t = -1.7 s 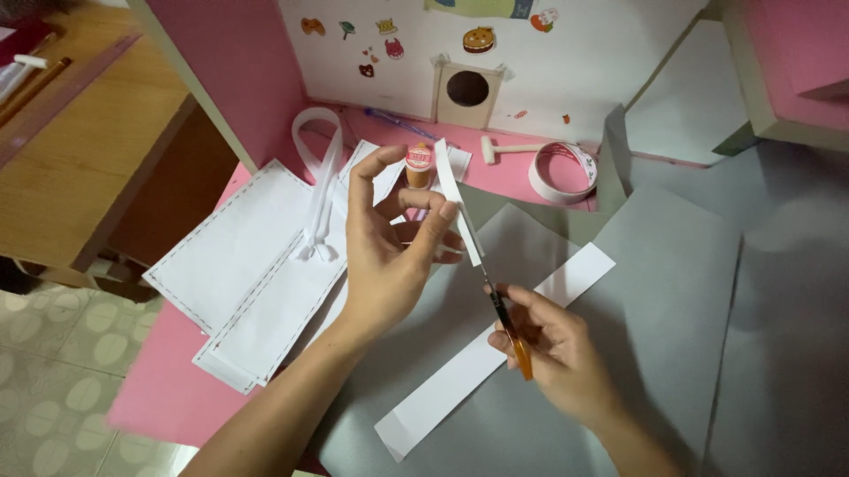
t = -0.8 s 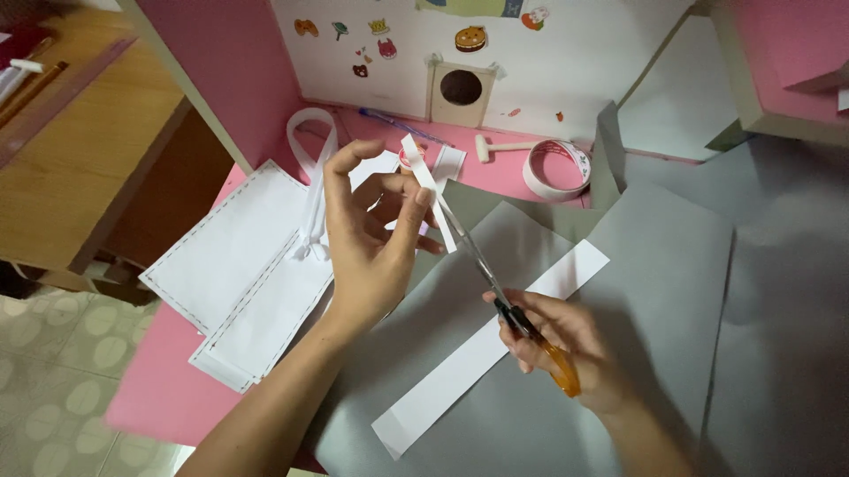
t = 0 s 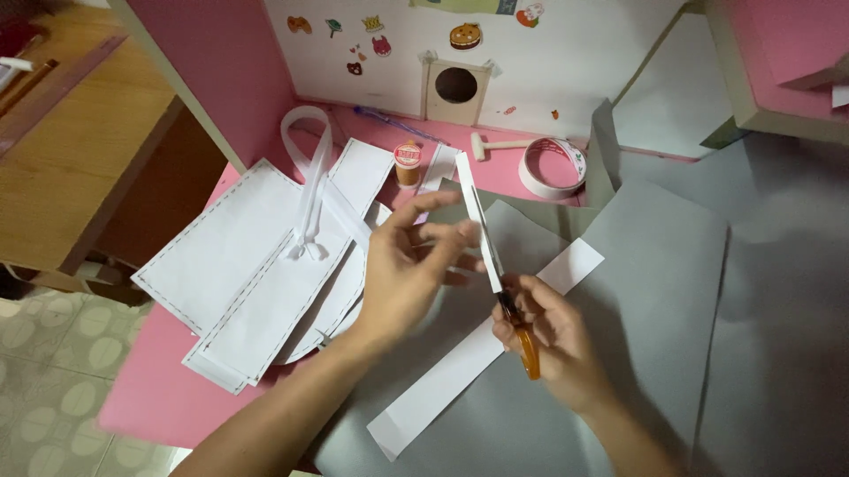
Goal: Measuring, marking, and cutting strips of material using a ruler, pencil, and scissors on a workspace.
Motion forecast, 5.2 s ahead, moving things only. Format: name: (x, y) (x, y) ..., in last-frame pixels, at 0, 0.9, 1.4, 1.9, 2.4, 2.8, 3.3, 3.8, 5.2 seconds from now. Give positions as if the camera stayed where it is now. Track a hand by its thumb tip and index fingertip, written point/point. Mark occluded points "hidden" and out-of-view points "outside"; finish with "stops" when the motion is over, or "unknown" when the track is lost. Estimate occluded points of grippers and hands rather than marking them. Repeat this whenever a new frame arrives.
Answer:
orange-handled scissors: (507, 302) (499, 302) (504, 310) (505, 308) (510, 297) (508, 294) (508, 287) (525, 276) (675, 293)
narrow white tape strip: (478, 223) (465, 223) (467, 235) (475, 242) (494, 247) (491, 245) (495, 246) (351, 131) (430, 179)
left hand: (473, 225)/(459, 199) (459, 214)/(459, 224) (457, 216)/(455, 229) (469, 225)/(468, 240) (496, 246)/(494, 264) (496, 247)/(490, 263) (494, 246)/(488, 261) (446, 211)/(395, 141) (485, 255)/(458, 193)
right hand: (503, 329)/(495, 298) (507, 330)/(488, 290) (496, 334)/(483, 298) (503, 336)/(484, 300) (501, 321)/(490, 294) (496, 319)/(484, 292) (492, 316)/(494, 288) (524, 298)/(530, 267) (688, 319)/(666, 281)

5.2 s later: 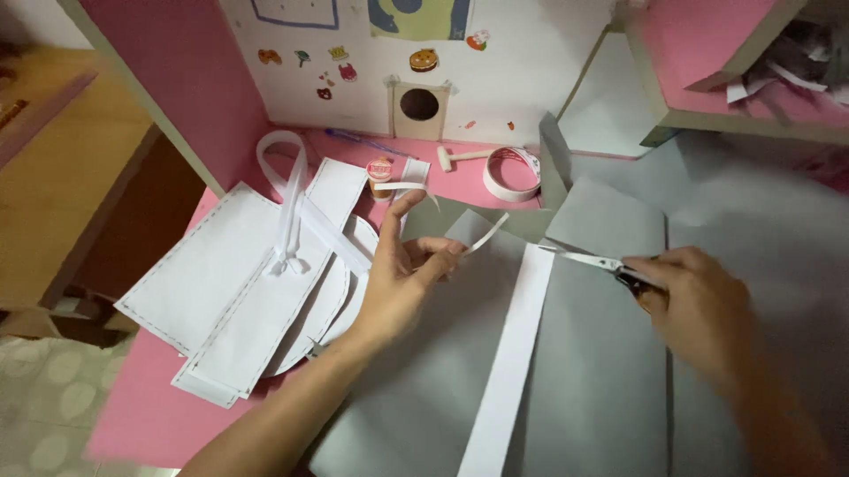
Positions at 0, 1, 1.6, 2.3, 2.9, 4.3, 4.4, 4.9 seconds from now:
orange-handled scissors: (629, 274) (531, 302) (514, 322) stops
long white paper strip: (511, 360) (511, 360) (511, 360) (427, 291) (416, 245) (407, 247) stops
narrow white tape strip: (402, 187) (397, 178) (407, 186) (398, 176) (394, 152) (393, 167) stops
thin white tape sliver: (488, 233) (486, 232) (493, 243) (487, 237) (496, 259) (478, 273) stops
left hand: (456, 251)/(428, 198) (456, 247)/(422, 186) (467, 259)/(429, 192) (471, 258)/(421, 180) (465, 269)/(423, 161) (463, 252)/(420, 177) stops
right hand: (643, 297)/(620, 265) (511, 283)/(511, 239) (491, 307)/(497, 253) (503, 253)/(497, 231) (513, 248)/(504, 232) (503, 259)/(486, 248) stops

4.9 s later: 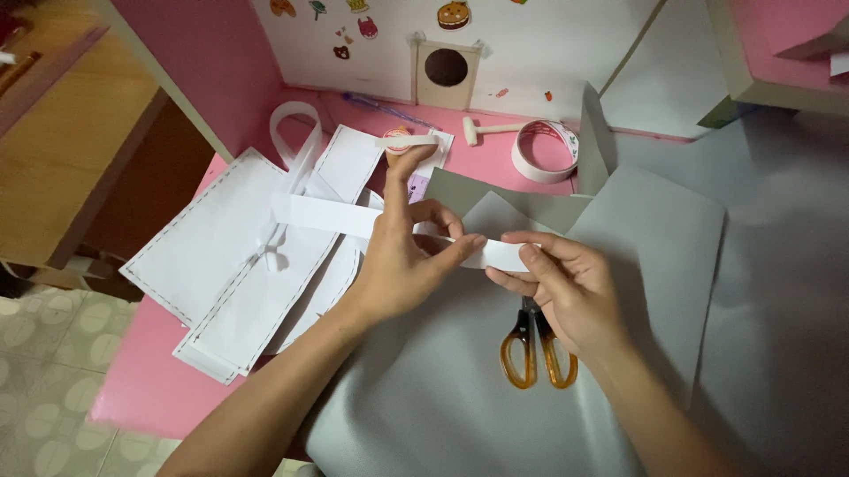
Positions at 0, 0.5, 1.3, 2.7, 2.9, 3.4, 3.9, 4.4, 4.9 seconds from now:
long white paper strip: (418, 231) (431, 235) (443, 227) (444, 251) (443, 248) (436, 229) (469, 237) (476, 230) (466, 252)
narrow white tape strip: (406, 140) (427, 156) (397, 139) (453, 164) (428, 158) (394, 135) (420, 165) (423, 157) (437, 158)
left hand: (479, 241)/(440, 151) (478, 244)/(450, 167) (464, 237)/(425, 157) (505, 267)/(462, 175) (498, 257)/(455, 169) (459, 233)/(426, 150) (469, 232)/(444, 163) (475, 248)/(449, 172) (476, 262)/(458, 165)
right hand: (526, 250)/(505, 239) (519, 249)/(515, 239) (523, 243)/(531, 238) (520, 257)/(522, 244) (521, 265)/(522, 250) (546, 248)/(553, 241) (557, 235)/(559, 226) (525, 262)/(499, 241) (486, 295)/(476, 277)

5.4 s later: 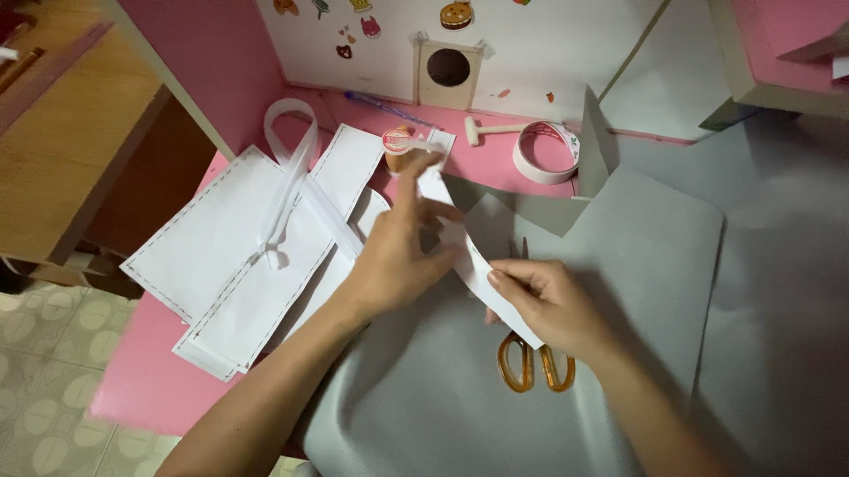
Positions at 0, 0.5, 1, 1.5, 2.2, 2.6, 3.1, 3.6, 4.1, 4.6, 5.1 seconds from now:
orange-handled scissors: (532, 347) (532, 347) (532, 347) (540, 339) (631, 238) (510, 276) (475, 322) (474, 304) (474, 301) (473, 293) (470, 288)
long white paper strip: (464, 254) (461, 265) (466, 258) (397, 215) (400, 227) stops
narrow white tape strip: (415, 144) (460, 164) (459, 159) (404, 116) (406, 152) (419, 169) (415, 168) (422, 170) (419, 170) (417, 167) (408, 160)
left hand: (458, 254)/(439, 157) (477, 266)/(477, 168) (461, 248)/(467, 187) (415, 211)/(413, 151) (426, 189)/(413, 176) (424, 186)/(413, 162) (427, 189)/(408, 154) (432, 190)/(411, 158) (430, 189)/(408, 159) (423, 179)/(408, 158) (409, 167)/(405, 163)
right hand: (490, 286)/(471, 280) (490, 289)/(472, 292) (562, 257)/(550, 256) (529, 337)/(536, 320) (638, 252)/(658, 235) (511, 273)/(524, 222) (488, 317)/(469, 260) (482, 313)/(474, 264) (483, 310)/(477, 267) stops

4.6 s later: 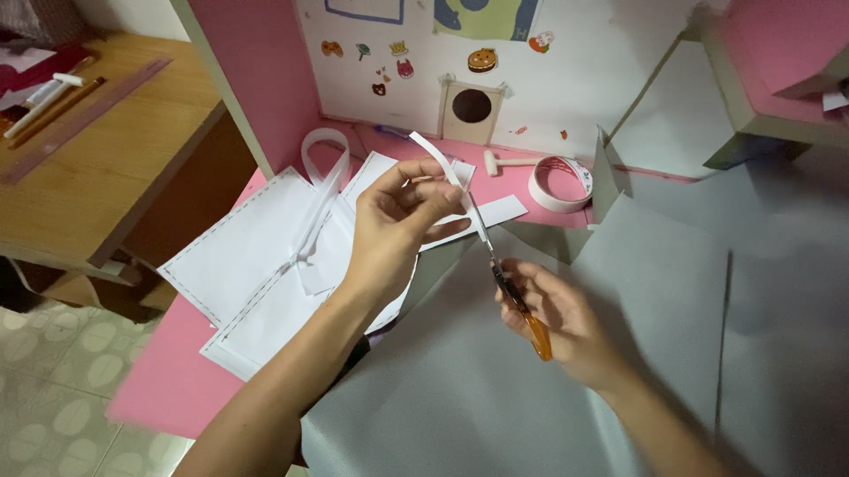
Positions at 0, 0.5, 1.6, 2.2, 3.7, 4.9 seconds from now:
narrow white tape strip: (454, 180) (446, 173) (433, 164) (440, 168) (479, 199) (477, 199)
left hand: (459, 190)/(445, 173) (447, 179)/(442, 177) (435, 168)/(430, 168) (443, 177)/(439, 175) (478, 204)/(478, 207) (485, 216)/(458, 174)
right hand: (504, 319)/(500, 279) (503, 319)/(499, 282) (497, 313)/(498, 276) (516, 303)/(502, 279) (519, 305)/(511, 268) (512, 306)/(508, 277)

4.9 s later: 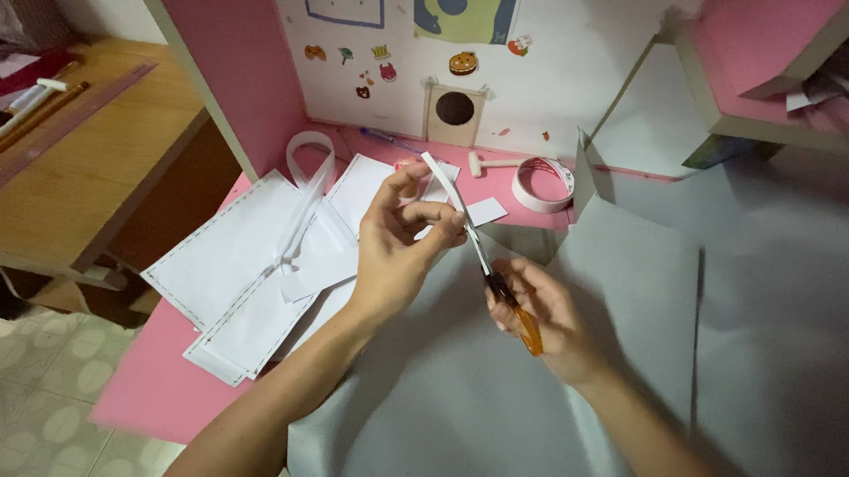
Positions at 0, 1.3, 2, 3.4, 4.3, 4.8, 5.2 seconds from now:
narrow white tape strip: (455, 200) (446, 195) (433, 195) (453, 207) (475, 232) stops
left hand: (462, 217)/(436, 176) (439, 186)/(437, 187) (426, 182)/(425, 187) (448, 199)/(450, 202) (473, 230)/(471, 219) (471, 230)/(473, 215) (470, 226)/(474, 212)

